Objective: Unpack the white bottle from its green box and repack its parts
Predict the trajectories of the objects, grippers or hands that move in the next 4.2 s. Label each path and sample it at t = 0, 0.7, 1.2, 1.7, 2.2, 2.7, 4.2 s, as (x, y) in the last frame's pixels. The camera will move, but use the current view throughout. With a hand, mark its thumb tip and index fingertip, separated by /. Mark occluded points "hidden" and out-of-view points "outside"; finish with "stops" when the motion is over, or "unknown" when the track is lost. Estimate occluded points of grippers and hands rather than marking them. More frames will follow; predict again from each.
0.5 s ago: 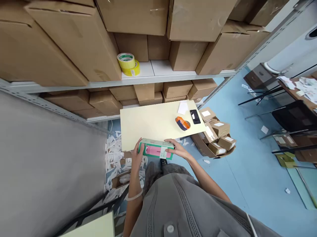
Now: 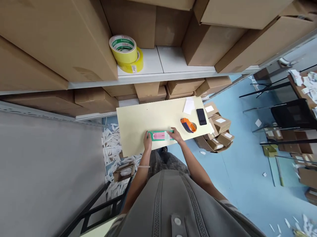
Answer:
green product box: (160, 136) (161, 131) (161, 131) (161, 131) (160, 133) (162, 136) (160, 113)
left hand: (149, 132)/(148, 130) (144, 134)/(147, 134) (145, 139)/(146, 137) (150, 137)/(151, 138) (153, 137)/(153, 138) (153, 144)/(154, 140) (128, 143)/(125, 144)
right hand: (167, 132)/(170, 129) (172, 128)/(169, 129) (171, 127)/(170, 128) (171, 127)/(171, 129) (168, 138)/(165, 124) (166, 137)/(161, 129) (165, 117)/(165, 108)

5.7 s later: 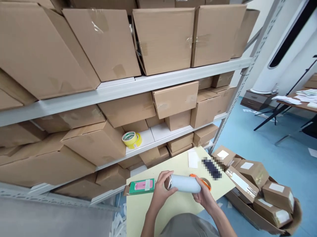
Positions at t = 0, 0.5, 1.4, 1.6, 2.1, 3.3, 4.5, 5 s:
white bottle with silver cap: (183, 184) (177, 177) (159, 159) (165, 171) (169, 178) (136, 128) (136, 133) (155, 146)
left hand: (178, 188)/(174, 173) (159, 176)/(161, 168) (149, 171)/(143, 161) (153, 180)/(148, 168) (162, 182)/(156, 169) unknown
right hand: (194, 177)/(190, 183) (190, 179)/(191, 171) (179, 145)/(173, 142) (175, 158)/(173, 167) (182, 175)/(182, 166) (145, 118)/(147, 119) (148, 132)/(150, 125) (162, 140)/(155, 141)

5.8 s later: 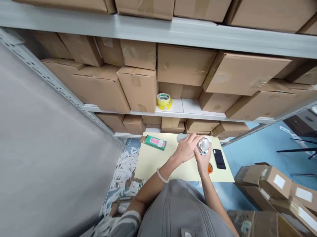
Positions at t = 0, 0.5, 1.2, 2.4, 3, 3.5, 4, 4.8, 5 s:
green product box: (156, 142) (156, 142) (163, 145) (174, 149) (176, 151) (173, 153) (173, 153) (169, 151) (169, 152)
white bottle with silver cap: (197, 143) (201, 154) (201, 152) (183, 147) (177, 149) (173, 152) (172, 152) (169, 150) (169, 150)
left hand: (199, 148)/(205, 136) (150, 139)/(148, 136) (159, 141)/(160, 140) (171, 154)/(175, 154) (170, 155)/(174, 156) (167, 155)/(170, 157) (167, 155)/(169, 156) (164, 153)/(167, 154) (164, 154)/(167, 155)
right hand: (194, 145)/(201, 141) (212, 154)/(211, 155) (211, 151)/(211, 154) (182, 150)/(187, 143) (175, 151)/(179, 147) (177, 158)/(175, 152) (177, 154)/(175, 151) (173, 153)/(171, 152) (174, 154)/(172, 155)

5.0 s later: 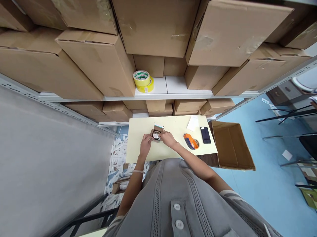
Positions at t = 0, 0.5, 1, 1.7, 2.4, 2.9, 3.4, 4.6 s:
left hand: (151, 139)/(154, 139) (153, 138)/(154, 138) (159, 141)/(158, 137) (157, 140)/(153, 134) (152, 135)/(152, 136) stops
right hand: (162, 138)/(160, 139) (159, 140)/(159, 141) (163, 137)/(164, 131) (157, 139)/(154, 131) stops

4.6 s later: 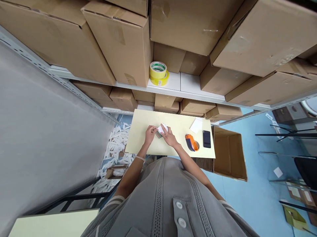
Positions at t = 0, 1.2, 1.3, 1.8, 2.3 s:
green product box: (162, 131) (161, 132) (162, 131) (161, 129) (140, 112)
left hand: (157, 129)/(157, 130) (158, 130)/(157, 128) (158, 130)/(158, 128) (156, 131)/(157, 128) (138, 114)/(137, 112)
right hand: (161, 133)/(161, 125) (161, 133)/(162, 124) (161, 133)/(165, 123) (160, 131)/(168, 124) (141, 112)/(144, 106)

